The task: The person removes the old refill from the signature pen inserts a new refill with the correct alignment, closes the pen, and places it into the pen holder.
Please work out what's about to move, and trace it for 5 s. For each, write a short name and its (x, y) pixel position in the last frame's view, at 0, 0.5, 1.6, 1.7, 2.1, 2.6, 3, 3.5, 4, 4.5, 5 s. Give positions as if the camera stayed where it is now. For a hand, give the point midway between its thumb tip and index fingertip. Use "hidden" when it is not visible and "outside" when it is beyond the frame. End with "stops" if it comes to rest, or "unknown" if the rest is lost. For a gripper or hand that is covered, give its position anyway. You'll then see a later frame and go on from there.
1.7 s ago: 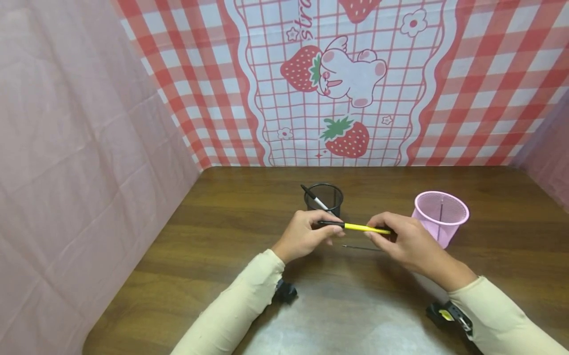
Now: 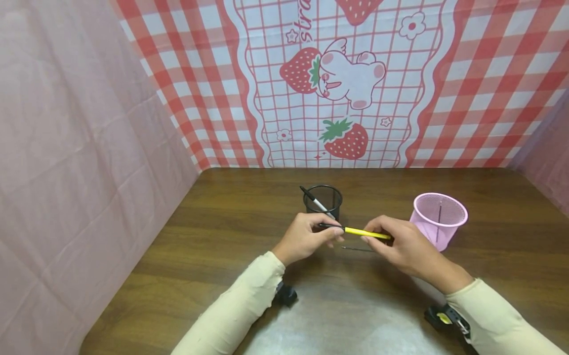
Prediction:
yellow and black pen: (355, 231) (354, 232) (355, 231) (355, 231) (355, 231) (355, 229) (355, 230) (350, 229) (344, 226) (341, 223) (334, 217)
left hand: (347, 230) (347, 230) (348, 231) (348, 231) (348, 231) (348, 225) (349, 224) (346, 221) (342, 216) (337, 212) (329, 206)
right hand: (369, 237) (368, 237) (368, 237) (369, 238) (369, 238) (367, 236) (365, 237) (362, 241) (362, 243) stops

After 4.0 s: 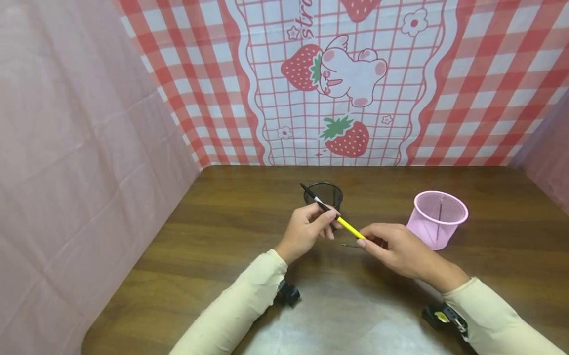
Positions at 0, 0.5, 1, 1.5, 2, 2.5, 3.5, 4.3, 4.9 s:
yellow and black pen: (345, 224) (341, 221) (335, 215) (321, 203) (308, 196) (306, 193) (310, 199) (313, 204) (316, 209)
left hand: (342, 214) (338, 210) (330, 204) (315, 192) (302, 187) (300, 187) (306, 188) (311, 190) (314, 190)
right hand: (363, 241) (362, 242) (362, 245) (362, 246) (362, 247) (364, 247) (359, 251) (371, 230) (383, 224)

